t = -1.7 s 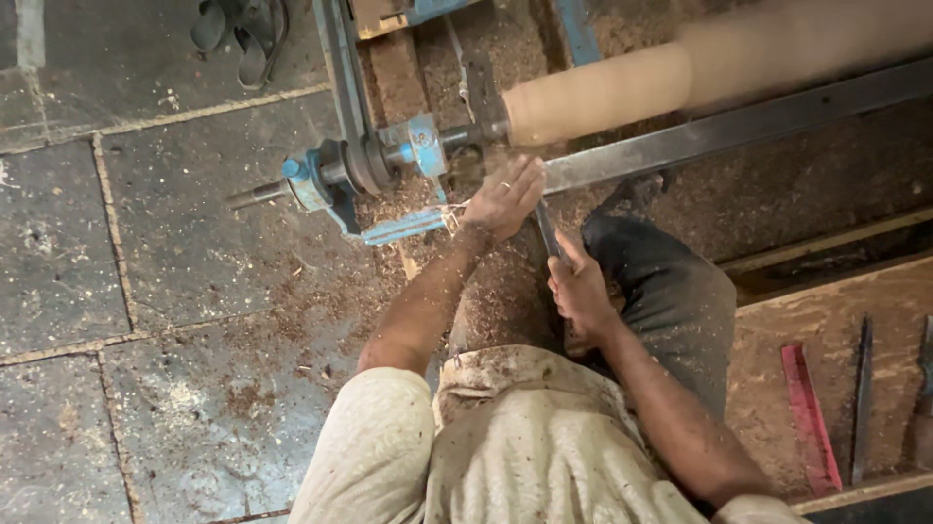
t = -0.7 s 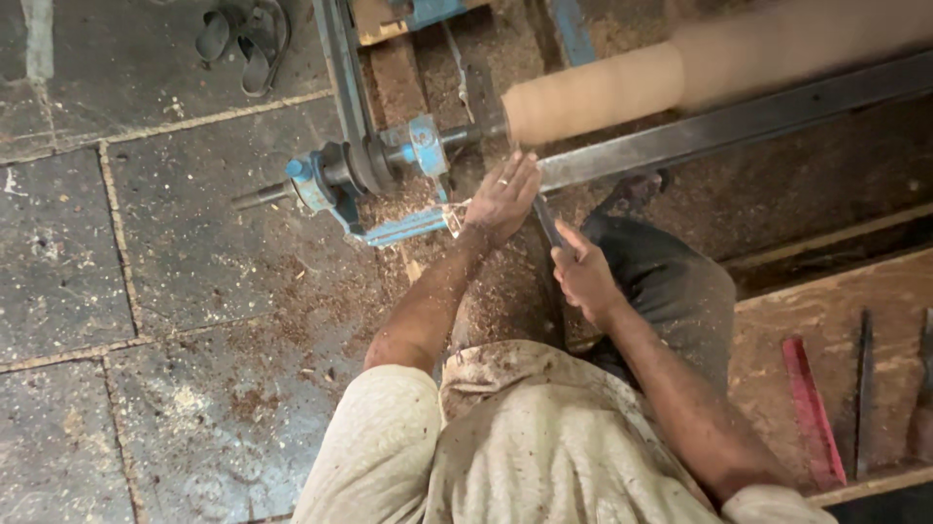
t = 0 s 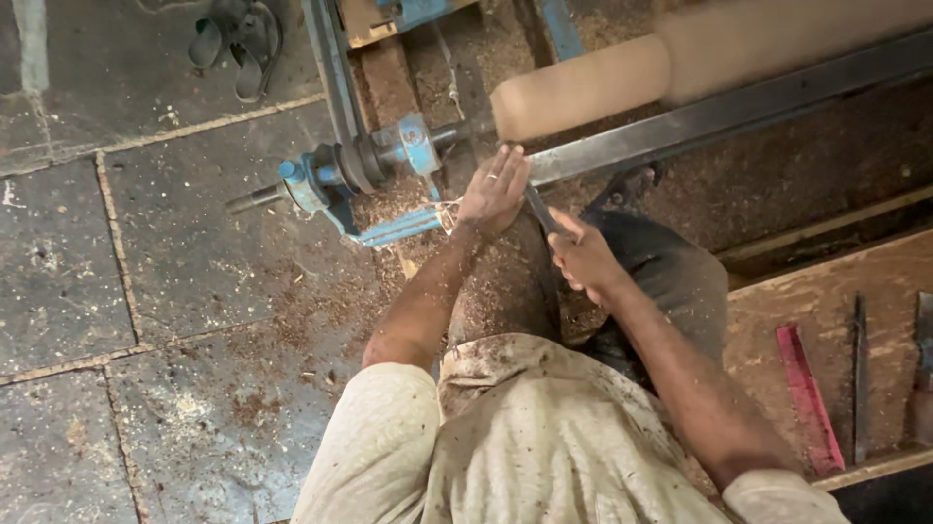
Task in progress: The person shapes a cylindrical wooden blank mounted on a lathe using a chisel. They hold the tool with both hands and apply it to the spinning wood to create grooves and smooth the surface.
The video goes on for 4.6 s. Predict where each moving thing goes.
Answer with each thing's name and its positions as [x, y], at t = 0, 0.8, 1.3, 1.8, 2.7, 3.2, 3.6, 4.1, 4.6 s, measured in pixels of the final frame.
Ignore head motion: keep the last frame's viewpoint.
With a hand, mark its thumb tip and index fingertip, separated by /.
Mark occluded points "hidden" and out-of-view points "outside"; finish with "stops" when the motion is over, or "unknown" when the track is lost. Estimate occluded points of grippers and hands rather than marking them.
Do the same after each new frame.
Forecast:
left hand: [519, 190]/[522, 158] [524, 192]/[535, 164] [517, 191]/[529, 163] [519, 190]/[528, 163] [515, 189]/[522, 162] [514, 186]/[520, 157] [515, 186]/[520, 158] [513, 194]/[522, 161] [528, 199]/[540, 169]
right hand: [550, 237]/[545, 210] [540, 255]/[547, 227] [541, 248]/[547, 220] [543, 246]/[547, 218] [543, 245]/[546, 218] [544, 240]/[544, 213] [547, 238]/[546, 212] [542, 242]/[541, 215] [550, 258]/[555, 235]

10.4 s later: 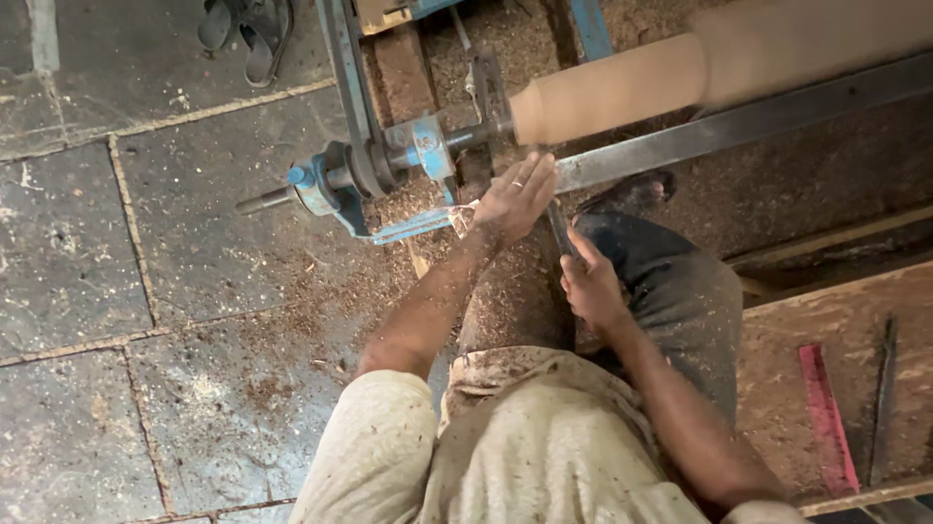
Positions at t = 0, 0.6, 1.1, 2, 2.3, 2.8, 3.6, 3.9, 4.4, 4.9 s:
flat steel turning chisel: [558, 227] [562, 220] [555, 262] [578, 245] [578, 240] [569, 235] stops
left hand: [539, 200]/[552, 172] [532, 205]/[540, 172] [546, 275]/[544, 258] [556, 214]/[570, 186] [550, 213]/[567, 180] [550, 210]/[563, 179] [545, 205]/[561, 173] stops
right hand: [564, 261]/[567, 232] [581, 252]/[578, 225] [570, 272]/[563, 244] [586, 279]/[585, 249] [584, 274]/[585, 243] [574, 275]/[577, 242] [587, 268]/[584, 236] [584, 262]/[584, 231] [582, 263]/[585, 231] [574, 265]/[576, 234]

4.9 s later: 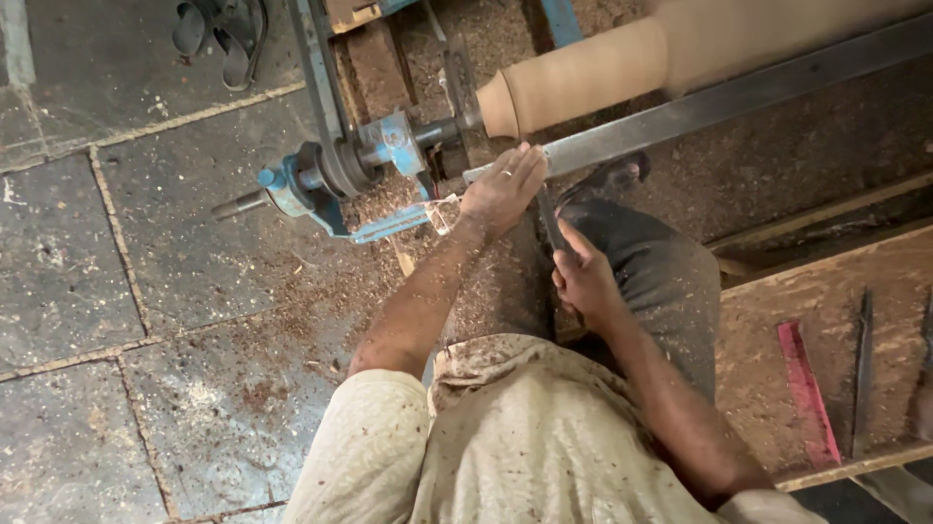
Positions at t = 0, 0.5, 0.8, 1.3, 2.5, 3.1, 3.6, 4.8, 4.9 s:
flat steel turning chisel: [550, 218] [558, 215] [561, 217] [556, 214] [562, 212] [571, 209] [550, 200] [605, 220] [594, 240]
left hand: [527, 187]/[539, 156] [538, 186]/[552, 156] [536, 187]/[550, 156] [525, 191]/[539, 160] [542, 182]/[556, 152] [539, 179]/[551, 156] [547, 176]/[559, 146] [559, 211]/[576, 170] [569, 227]/[593, 205]
right hand: [554, 255]/[555, 222] [564, 255]/[567, 224] [570, 255]/[569, 220] [572, 254]/[567, 222] [564, 248]/[562, 220] [591, 244]/[585, 213] [547, 240]/[552, 214] [602, 261]/[602, 253] [601, 263]/[606, 254]

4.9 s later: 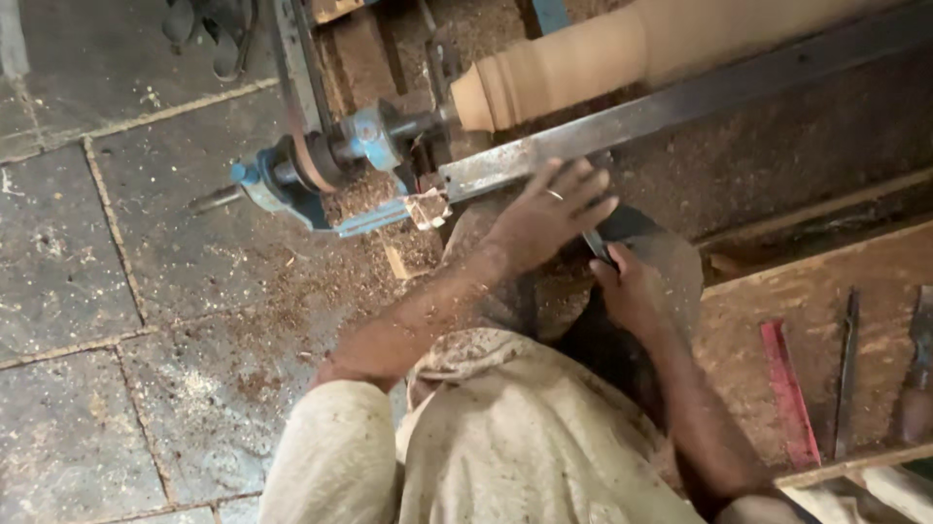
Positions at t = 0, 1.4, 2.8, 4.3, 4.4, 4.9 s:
flat steel turning chisel: [590, 234] [563, 214] [569, 203] [548, 212] [553, 212] [559, 205]
left hand: [565, 221]/[590, 199] [533, 196]/[560, 167] [531, 188]/[549, 159] [538, 182]/[563, 152] [537, 183]/[562, 154] [528, 191]/[556, 157]
right hand: [597, 258]/[603, 249] [575, 254]/[575, 221] [591, 239]/[583, 207] [539, 242]/[555, 215] [545, 246]/[558, 215] [567, 248]/[569, 213]

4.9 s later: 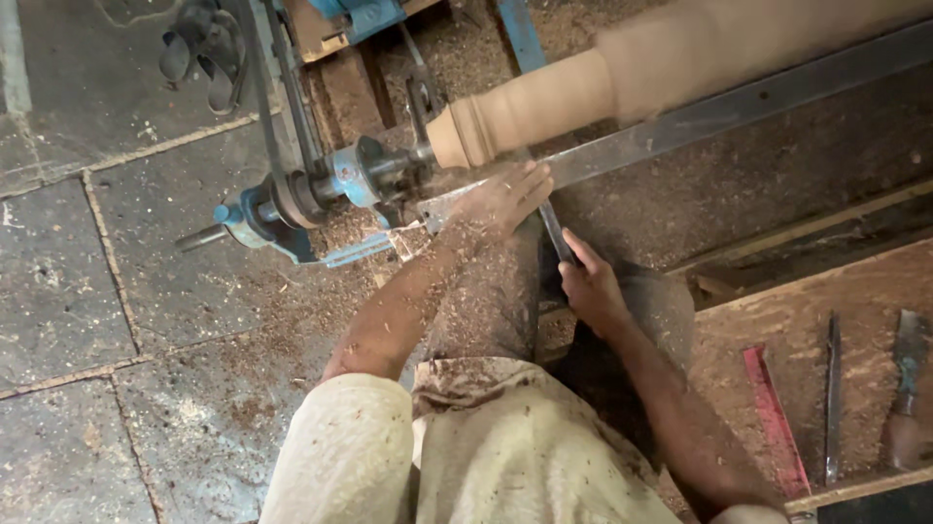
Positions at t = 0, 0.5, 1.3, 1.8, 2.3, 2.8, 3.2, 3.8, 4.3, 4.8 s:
left hand: [522, 214]/[548, 181] [524, 207]/[542, 178] [537, 203]/[546, 174] [525, 209]/[545, 177] [516, 206]/[531, 178] [531, 209]/[540, 182] [552, 206]/[558, 176] [533, 198]/[557, 172] stops

